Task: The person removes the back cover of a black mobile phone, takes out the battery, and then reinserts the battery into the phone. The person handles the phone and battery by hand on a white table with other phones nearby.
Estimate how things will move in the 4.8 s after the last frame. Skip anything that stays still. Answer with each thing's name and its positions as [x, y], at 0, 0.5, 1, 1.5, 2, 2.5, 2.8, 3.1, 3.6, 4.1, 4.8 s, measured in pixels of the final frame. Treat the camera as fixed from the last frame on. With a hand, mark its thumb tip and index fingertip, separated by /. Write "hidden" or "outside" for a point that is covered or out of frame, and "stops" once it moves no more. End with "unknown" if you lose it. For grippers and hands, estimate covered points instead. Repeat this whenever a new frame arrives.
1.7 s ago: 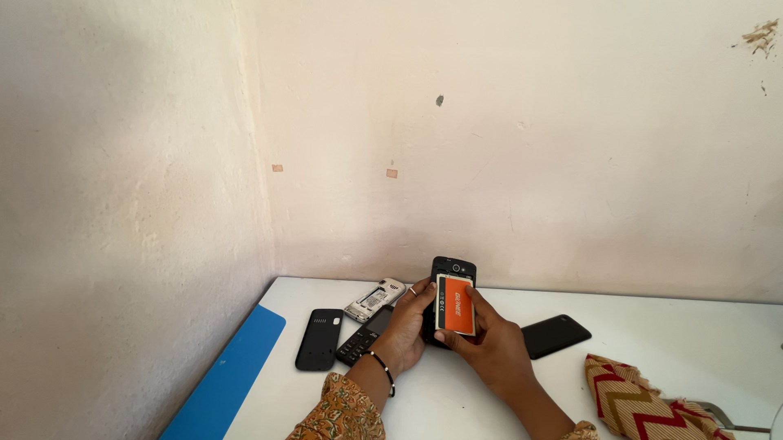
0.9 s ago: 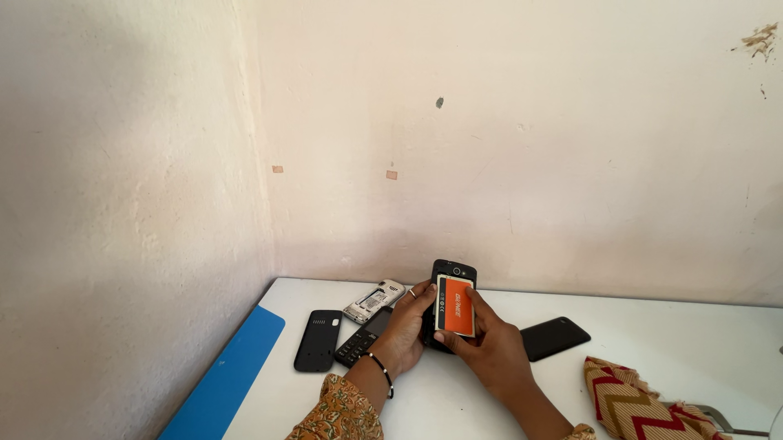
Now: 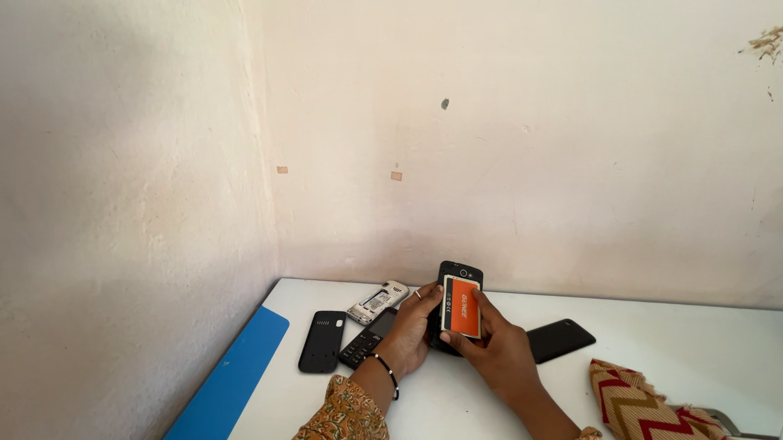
right hand: [443, 338]/[482, 290] [442, 341]/[480, 294] [441, 338]/[479, 292] [442, 341]/[480, 293] [440, 340]/[480, 293] [441, 342]/[480, 294] [442, 342]/[484, 294] [442, 342]/[483, 295] [464, 313]/[487, 301] [476, 325]/[470, 319] [474, 333]/[472, 319]

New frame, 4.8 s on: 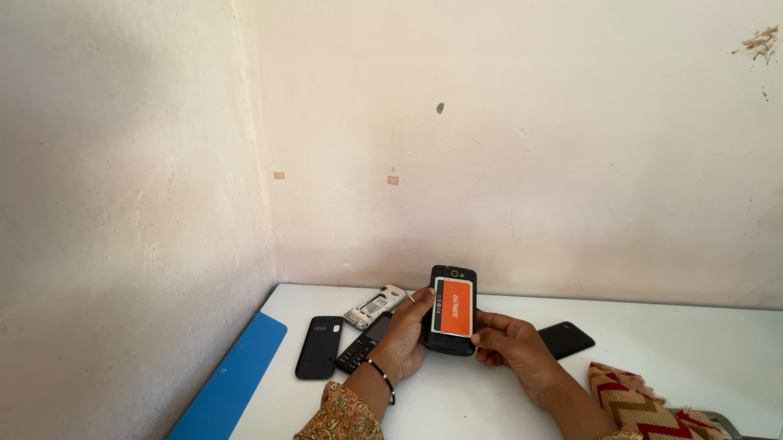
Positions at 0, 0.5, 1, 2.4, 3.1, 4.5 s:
black smartphone: [453, 309] [457, 307] [463, 301] [466, 300] stops
orange phone battery: [453, 307] [458, 304] [465, 297] stops
left hand: [430, 289]/[441, 289] [437, 290]/[449, 287] [446, 315]/[452, 283] [458, 315]/[456, 281] stops
right hand: [472, 336]/[470, 322] [476, 328]/[474, 320] [487, 321]/[483, 310] stops

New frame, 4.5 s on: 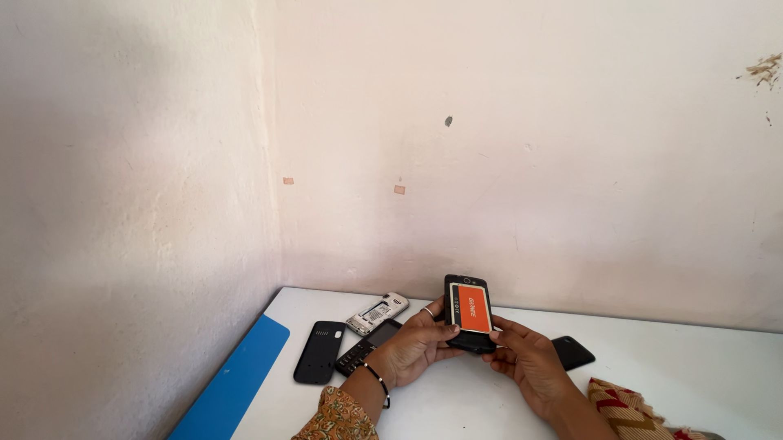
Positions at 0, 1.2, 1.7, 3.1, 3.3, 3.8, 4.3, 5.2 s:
black smartphone: [470, 313] [471, 313] [473, 315] [471, 315] [469, 314] [457, 318] [451, 326] [450, 327]
orange phone battery: [471, 308] [473, 310] [475, 311] [473, 311] [471, 312] [458, 317] [453, 326] [452, 327]
left hand: [460, 328]/[457, 296] [462, 331]/[457, 296] [461, 335]/[460, 295] [460, 334]/[458, 301] [453, 317]/[456, 297] [437, 293]/[458, 309] [443, 294]/[451, 304] [437, 290]/[461, 310]
right hand: [491, 332]/[487, 325] [493, 336]/[491, 324] [494, 337]/[491, 325] [493, 335]/[490, 324] [491, 336]/[489, 323] [472, 343]/[480, 316] [472, 353]/[477, 320] [464, 351]/[479, 312]

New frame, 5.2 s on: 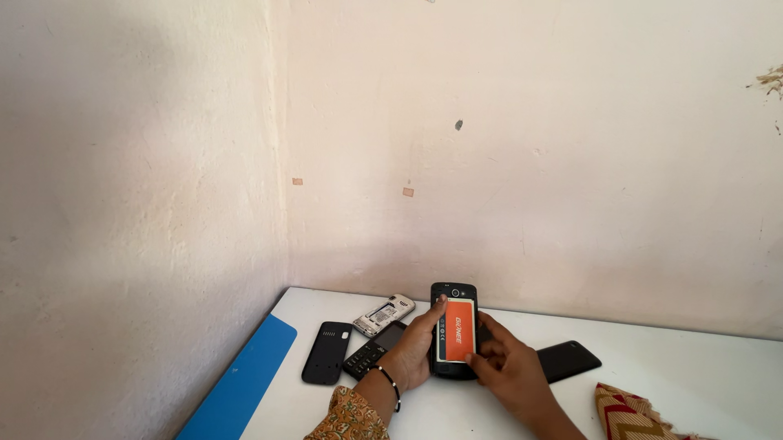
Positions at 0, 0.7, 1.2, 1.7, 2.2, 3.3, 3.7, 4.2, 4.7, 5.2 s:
left hand: [442, 293]/[465, 313] [430, 293]/[469, 313] [428, 294]/[467, 312] [429, 293]/[469, 313] [428, 290]/[471, 319] [419, 289]/[469, 316] [419, 290]/[467, 313] [423, 290]/[463, 314] stops
right hand: [468, 354]/[483, 316] [454, 370]/[464, 363] [463, 370]/[465, 361] [462, 369]/[468, 366] [455, 374]/[450, 362] [455, 371]/[442, 348] [460, 366]/[444, 348] [460, 367]/[444, 351] [451, 364]/[442, 353] [453, 367]/[440, 342]

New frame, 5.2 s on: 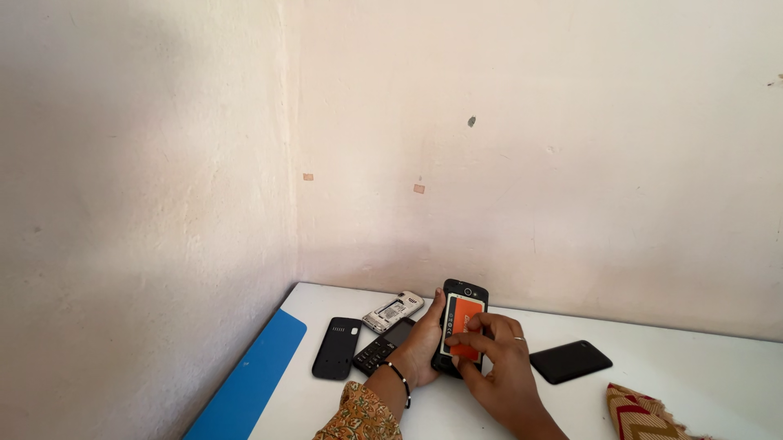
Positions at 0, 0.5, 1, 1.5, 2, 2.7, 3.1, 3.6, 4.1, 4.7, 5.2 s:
black smartphone: [461, 328] [461, 328] [461, 329] [461, 330] [460, 325] [456, 325] [457, 324] [461, 330] [465, 337] [468, 341] [471, 344]
orange phone battery: [462, 326] [463, 327] [462, 329] [462, 328] [463, 324] [457, 324] [459, 323] [463, 330] [466, 337] [469, 341] [472, 344]
left hand: [436, 287]/[477, 312] [438, 287]/[476, 310] [438, 289]/[477, 312] [439, 289]/[479, 312] [453, 288]/[472, 309] [442, 292]/[461, 309] [446, 291]/[463, 310] [454, 295]/[472, 315] [460, 300]/[477, 322] [466, 302]/[482, 325] [470, 306]/[485, 329]
right hand: [461, 364]/[449, 339] [457, 363]/[452, 338] [453, 349]/[458, 313] [455, 349]/[458, 312] [460, 347]/[469, 310] [473, 344]/[471, 329] [473, 343]/[474, 327] [479, 334]/[470, 332] [489, 326]/[476, 334] [492, 321]/[479, 337] [500, 317]/[488, 334]

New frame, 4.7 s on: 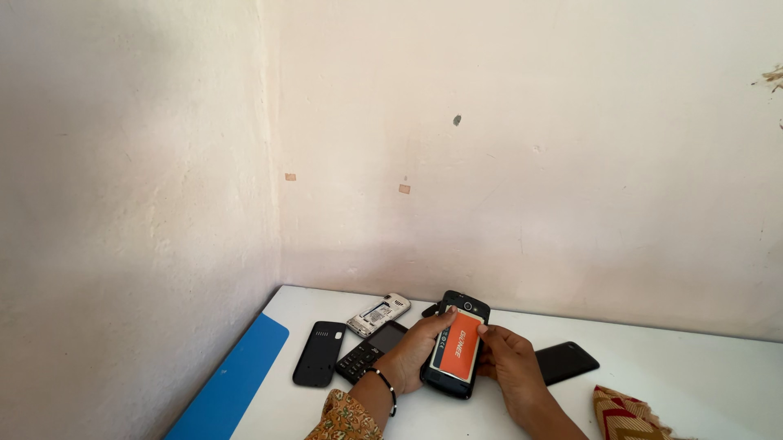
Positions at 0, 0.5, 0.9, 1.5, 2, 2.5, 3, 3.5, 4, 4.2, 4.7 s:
black smartphone: [456, 343] [460, 346] [462, 351] [468, 357] [468, 355] [468, 354] [472, 349] [469, 343] [475, 341] [474, 339] [475, 326]
orange phone battery: [458, 343] [461, 346] [463, 351] [470, 358] [469, 356] [469, 356] [474, 349] [471, 343] [476, 341] [475, 337] [477, 325]
left hand: [454, 304]/[470, 327] [458, 308]/[474, 331] [460, 311]/[468, 326] [467, 321]/[471, 332] [461, 317]/[467, 327] [456, 312]/[466, 326] [462, 322]/[470, 327] [458, 320]/[470, 325] [463, 332]/[473, 326] stops
right hand: [481, 323]/[468, 339] [488, 319]/[477, 336] [488, 319]/[474, 335] [481, 321]/[474, 333] [485, 318]/[478, 333] [499, 318]/[479, 332] [504, 323]/[486, 327] [503, 324]/[484, 328] [506, 325]/[493, 322] stops

